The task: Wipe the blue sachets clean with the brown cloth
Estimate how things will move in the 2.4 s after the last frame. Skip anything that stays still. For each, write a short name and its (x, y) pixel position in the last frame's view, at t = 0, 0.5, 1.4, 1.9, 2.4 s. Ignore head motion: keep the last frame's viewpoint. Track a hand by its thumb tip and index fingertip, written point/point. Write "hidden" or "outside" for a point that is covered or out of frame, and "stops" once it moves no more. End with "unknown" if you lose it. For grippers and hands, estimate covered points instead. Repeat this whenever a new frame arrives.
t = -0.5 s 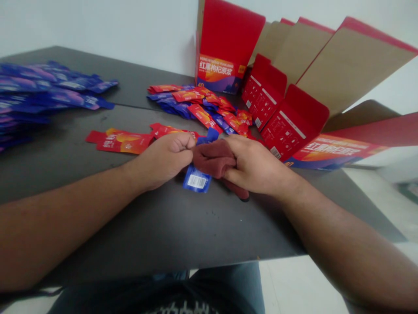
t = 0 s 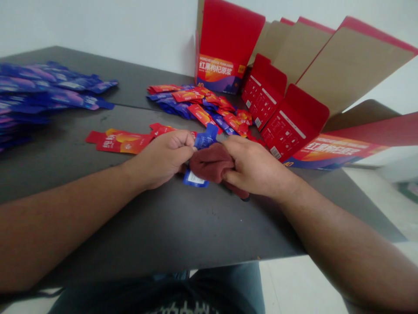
brown cloth: (212, 163) (209, 170) (212, 170) (213, 169) (218, 151)
blue sachet: (199, 161) (201, 147) (199, 146) (197, 143) (202, 154)
left hand: (198, 155)/(190, 152) (199, 150)/(190, 148) (195, 142)/(185, 141) (192, 138)/(183, 137) (197, 143)/(189, 143)
right hand: (223, 169)/(218, 161) (222, 174)/(216, 167) (223, 172)/(217, 167) (223, 173)/(219, 169) (222, 162)/(215, 152)

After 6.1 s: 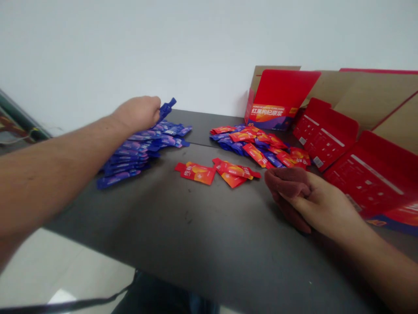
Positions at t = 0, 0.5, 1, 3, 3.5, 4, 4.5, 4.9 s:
brown cloth: (287, 189) (285, 192) hidden (276, 192) (281, 187) stops
blue sachet: (163, 111) (161, 126) hidden hidden hidden hidden hidden hidden
red sachet: (197, 173) (197, 173) (197, 173) (197, 173) (197, 173) (191, 173) (189, 166) (194, 169)
pair of red sachets: (234, 173) (234, 173) (234, 173) (234, 173) (234, 173) (231, 189) (219, 185) (211, 181)
small bunch of blue sachets: (230, 144) (230, 144) (230, 144) (236, 157) (245, 172) (249, 167) stops
left hand: (162, 113)/(159, 117) (158, 132)/(157, 132) (177, 136)/(174, 138) (244, 155)/(239, 143) (250, 173)/(249, 157) (233, 200)/(227, 171) (207, 185)/(220, 174) (197, 174)/(197, 156)

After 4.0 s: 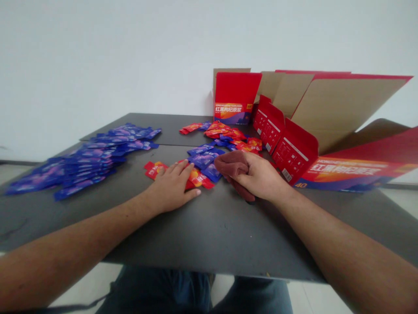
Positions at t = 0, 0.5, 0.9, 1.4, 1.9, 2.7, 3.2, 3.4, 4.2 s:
brown cloth: (233, 167) (231, 170) (231, 169) (231, 168) (242, 158) (243, 158) (221, 186) (221, 189) (228, 174)
blue sachet: hidden hidden hidden hidden hidden (198, 134) (204, 188) (205, 199) (212, 195)
red sachet: (155, 170) (152, 164) (160, 166) (166, 156) (176, 155) stops
pair of red sachets: (197, 180) (184, 178) (177, 175) (183, 176) (186, 164) stops
left hand: (199, 188)/(193, 165) (175, 179)/(187, 169) (165, 171)/(165, 155) (187, 173)/(183, 159) (195, 145)/(197, 135) (198, 127)/(196, 131) (206, 175)/(202, 181) (205, 183)/(200, 188) (210, 182)/(204, 187)
right hand: (233, 174)/(224, 162) (233, 176)/(221, 162) (231, 174)/(224, 163) (233, 174)/(221, 162) (239, 160)/(233, 148) (240, 162)/(235, 148) (230, 192)/(229, 186) (231, 194)/(228, 189) (235, 179)/(232, 172)

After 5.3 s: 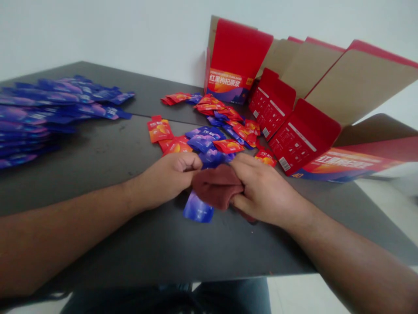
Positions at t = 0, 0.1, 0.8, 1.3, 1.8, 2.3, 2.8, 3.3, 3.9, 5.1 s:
brown cloth: (217, 186) (228, 164) (230, 163) (223, 172) (225, 166) (222, 170) (221, 171) (217, 177) (209, 207) (219, 179)
blue sachet: (200, 201) (204, 195) (207, 186) (203, 192) (205, 186) (203, 186) (203, 185) (202, 182) (206, 171) (202, 179)
left hand: (206, 177)/(198, 181) (207, 175)/(197, 180) (209, 169)/(199, 173) (207, 172)/(196, 177) (210, 167)/(194, 172) (210, 169)/(194, 171) (207, 166)/(194, 168) stops
right hand: (231, 185)/(229, 182) (234, 175)/(235, 171) (238, 171)/(238, 165) (233, 179)/(231, 174) (231, 177)/(230, 171) (228, 179)/(227, 173) (227, 180)/(225, 172) (226, 184)/(224, 178) (221, 196)/(217, 192) (227, 185)/(227, 180)

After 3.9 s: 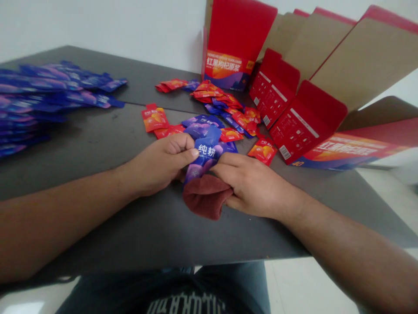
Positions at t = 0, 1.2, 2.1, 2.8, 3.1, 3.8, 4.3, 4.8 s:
brown cloth: (207, 195) (217, 167) (215, 173) (214, 180) (212, 188) (221, 164) (226, 152) (221, 161)
blue sachet: (203, 160) (199, 168) (200, 162) (201, 159) (202, 158) (199, 166) (201, 173) (200, 180)
right hand: (219, 185)/(215, 181) (225, 173)/(225, 169) (225, 176)/(224, 172) (226, 179)/(222, 175) (223, 182)/(220, 180) (230, 171)/(228, 164) (230, 163)/(229, 154) (229, 168)/(221, 156)

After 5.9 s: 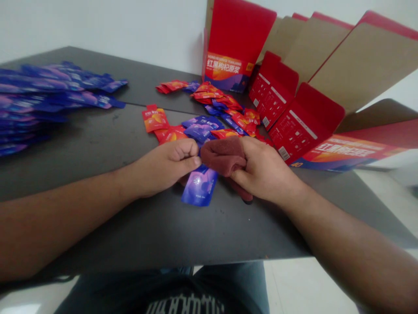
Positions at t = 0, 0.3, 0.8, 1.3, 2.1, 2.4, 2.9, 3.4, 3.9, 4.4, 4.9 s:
brown cloth: (224, 156) (225, 153) (221, 160) (211, 177) (222, 160) (214, 188) (217, 179) (226, 152) (219, 164) (205, 197) (212, 191)
blue sachet: (201, 181) (201, 177) (199, 179) (200, 167) (199, 172) (201, 159) (199, 158) (200, 176) (197, 182) (203, 164) (201, 162)
left hand: (201, 159)/(192, 166) (200, 159)/(192, 163) (199, 158)/(191, 161) (200, 157)/(191, 161) (200, 155)/(190, 156) (198, 153)/(188, 154) (198, 151)/(188, 152) (200, 158)/(190, 162) (200, 159)/(191, 164) (200, 159)/(191, 162) (202, 156)/(190, 158)
right hand: (228, 168)/(221, 155) (229, 166)/(226, 157) (227, 171)/(225, 163) (221, 180)/(219, 174) (229, 171)/(227, 164) (225, 183)/(222, 179) (228, 179)/(225, 176) (230, 166)/(223, 155) (227, 173)/(217, 162) (221, 189)/(215, 183) (224, 188)/(222, 186)

